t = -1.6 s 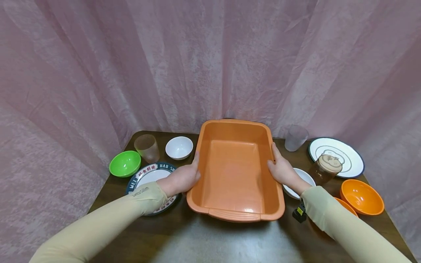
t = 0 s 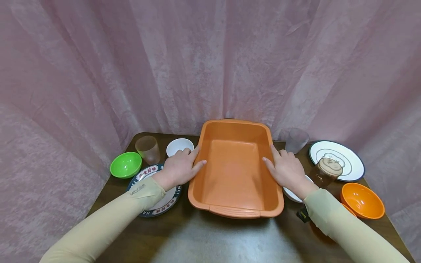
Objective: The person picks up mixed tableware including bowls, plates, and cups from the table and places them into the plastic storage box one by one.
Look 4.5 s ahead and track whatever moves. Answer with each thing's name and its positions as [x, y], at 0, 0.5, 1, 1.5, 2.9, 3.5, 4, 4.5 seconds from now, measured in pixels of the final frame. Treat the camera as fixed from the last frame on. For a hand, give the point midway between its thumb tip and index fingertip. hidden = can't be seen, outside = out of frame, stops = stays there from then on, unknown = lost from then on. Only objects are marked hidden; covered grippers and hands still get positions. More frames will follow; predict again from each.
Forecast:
left hand: [202, 153] [215, 163] [217, 169] unknown
right hand: [265, 151] [256, 169] unknown

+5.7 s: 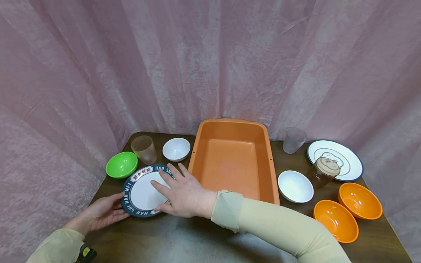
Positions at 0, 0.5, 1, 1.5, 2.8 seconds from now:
plate with lettered teal rim: [150, 191] [148, 191] [144, 191] [137, 192] [194, 163]
left hand: [126, 194] [123, 194] [118, 191] [110, 188] [167, 154]

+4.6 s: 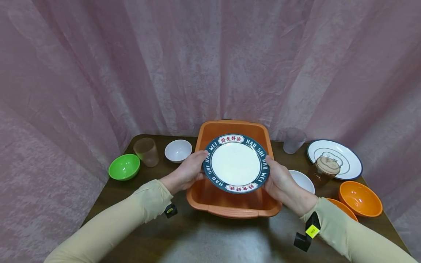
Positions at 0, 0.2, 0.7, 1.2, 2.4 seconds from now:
plate with lettered teal rim: hidden [236, 164] [235, 163] [236, 163] [236, 151]

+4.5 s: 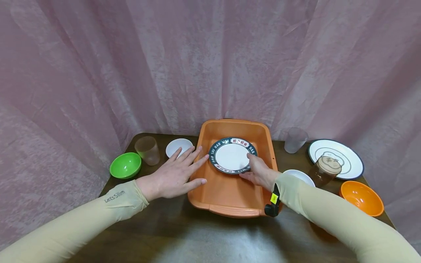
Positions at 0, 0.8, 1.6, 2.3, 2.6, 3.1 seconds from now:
right hand: [247, 157] [251, 152] [256, 174] [262, 170] [272, 165] [290, 155]

